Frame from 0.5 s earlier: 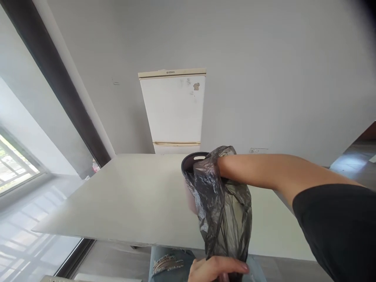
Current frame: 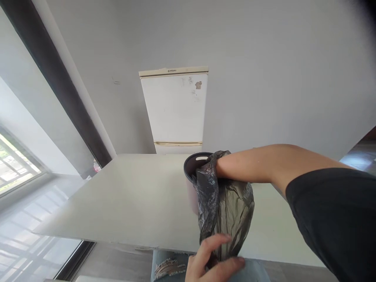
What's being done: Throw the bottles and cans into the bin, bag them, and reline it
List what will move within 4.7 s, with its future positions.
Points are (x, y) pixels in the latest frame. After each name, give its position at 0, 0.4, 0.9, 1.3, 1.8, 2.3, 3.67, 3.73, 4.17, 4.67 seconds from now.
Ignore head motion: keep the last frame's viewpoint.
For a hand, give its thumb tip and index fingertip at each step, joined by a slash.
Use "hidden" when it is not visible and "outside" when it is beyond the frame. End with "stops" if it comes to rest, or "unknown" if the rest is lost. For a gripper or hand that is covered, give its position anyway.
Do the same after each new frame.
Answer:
black bin liner: hidden (214, 195) (208, 178) (213, 180) (212, 171) (208, 177) (191, 166) (190, 164) stops
mauve plastic waste bin: (192, 179) (192, 179) (192, 179) (209, 189) (209, 187) (206, 188) (190, 171) (189, 168) (190, 165) (190, 165)

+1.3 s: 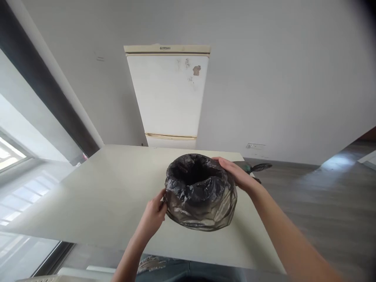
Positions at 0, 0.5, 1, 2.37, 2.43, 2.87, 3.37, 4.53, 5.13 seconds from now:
black bin liner: (200, 193) (199, 186) (196, 185) (179, 169) (178, 167) stops
mauve plastic waste bin: (197, 192) (196, 193) (194, 190) (178, 173) (177, 170) (179, 168) stops
black bag of bottles and cans: (246, 168) (246, 168) (246, 168) (246, 168) (246, 168) (246, 168) (246, 168) hidden (230, 203)
left hand: (165, 202)/(170, 191) (181, 208)/(164, 177) (178, 208)/(167, 186) unknown
right hand: (219, 160)/(209, 162) (229, 181)/(225, 185) (222, 187)/(223, 199) (187, 193)/(192, 170) (186, 191)/(192, 169) (218, 190)/(217, 184) (262, 189)/(264, 189) unknown

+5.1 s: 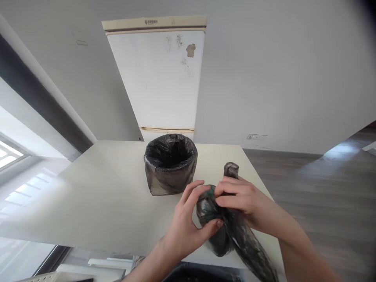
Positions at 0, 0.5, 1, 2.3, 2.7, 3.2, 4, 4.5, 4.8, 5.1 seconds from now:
black bag of bottles and cans: (222, 221) (212, 220) (212, 219) (215, 217) (212, 216) (209, 211) (218, 207) (220, 208) (221, 207) (225, 207)
clear bottle with teal cap: hidden hidden hidden hidden hidden hidden (215, 208) (216, 209) (217, 208) (197, 209)
left hand: (216, 220)/(210, 190) (191, 201)/(193, 196) (184, 204)/(190, 201) (174, 204)/(176, 208) (168, 206)/(169, 209) (168, 211)/(171, 206) (172, 211)/(174, 203) (189, 214)/(194, 205) (190, 216)/(196, 208) (179, 214)/(180, 205)
right hand: (224, 198)/(223, 213) (210, 194)/(210, 192) (209, 190)/(203, 193) (215, 186)/(214, 191) (232, 184)/(230, 186) (226, 199)/(223, 194) (242, 237)/(232, 221) (243, 241)/(238, 222) (240, 236)/(236, 220) (240, 234)/(236, 218)

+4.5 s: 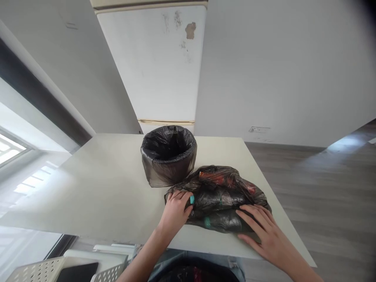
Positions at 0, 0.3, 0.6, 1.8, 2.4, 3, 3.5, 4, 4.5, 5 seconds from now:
clear bottle with teal cap: (215, 201) (215, 200) (195, 201) (92, 171) stops
left hand: (188, 206)/(193, 197) (189, 207)/(195, 199) (177, 206)/(178, 197) (91, 164)/(71, 156) (102, 175)/(82, 169) (109, 185)/(101, 185) (195, 215)/(200, 206) (192, 211)/(202, 217) (201, 213)/(213, 218) (209, 230)/(216, 223)
right hand: (241, 231)/(236, 213) (238, 227)/(234, 212) (238, 224)/(235, 210) (239, 224)/(235, 210) (244, 223)/(243, 209) (252, 215)/(252, 209) (253, 211)/(253, 204) (253, 210)/(252, 204) stops

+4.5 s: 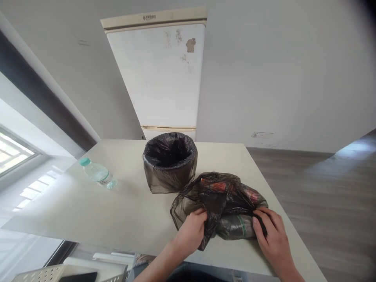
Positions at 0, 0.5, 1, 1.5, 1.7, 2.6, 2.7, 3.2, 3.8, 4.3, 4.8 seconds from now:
black bag of bottles and cans: (219, 207) (220, 207) (217, 211) (214, 209) (210, 210) (210, 210) (210, 210) (210, 210) (210, 210) (214, 209) (214, 209)
clear bottle with teal cap: (233, 226) (232, 229) (214, 224) (160, 222) (115, 204) (81, 197) (80, 198) (74, 200) stops
left hand: (203, 222)/(215, 227) (211, 241)/(218, 233) (195, 241)/(197, 233) (142, 217)/(142, 214) (99, 200)/(94, 199) (98, 190)/(66, 190) (102, 193)/(70, 195) (104, 197)/(73, 204) (98, 205)/(81, 209) (190, 208)/(199, 207) (204, 192)/(209, 182)

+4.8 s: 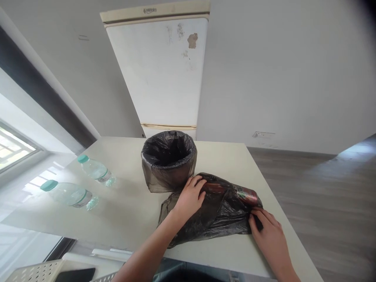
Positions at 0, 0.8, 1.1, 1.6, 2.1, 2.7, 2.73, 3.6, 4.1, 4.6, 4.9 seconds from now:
orange soda can: (213, 188) (213, 188) (213, 188) (210, 188) (211, 188) (211, 189) (211, 189) (185, 194) (111, 189) (117, 178) (119, 178)
left hand: (202, 192)/(208, 182) (198, 189)/(203, 187) (216, 226)/(214, 220) (200, 190)/(199, 187) (199, 188)/(201, 189) (198, 189)/(201, 192) (198, 189)/(201, 193) (171, 198)/(171, 202) (97, 199)/(96, 201) (110, 179)/(111, 178) (112, 178)/(113, 176)

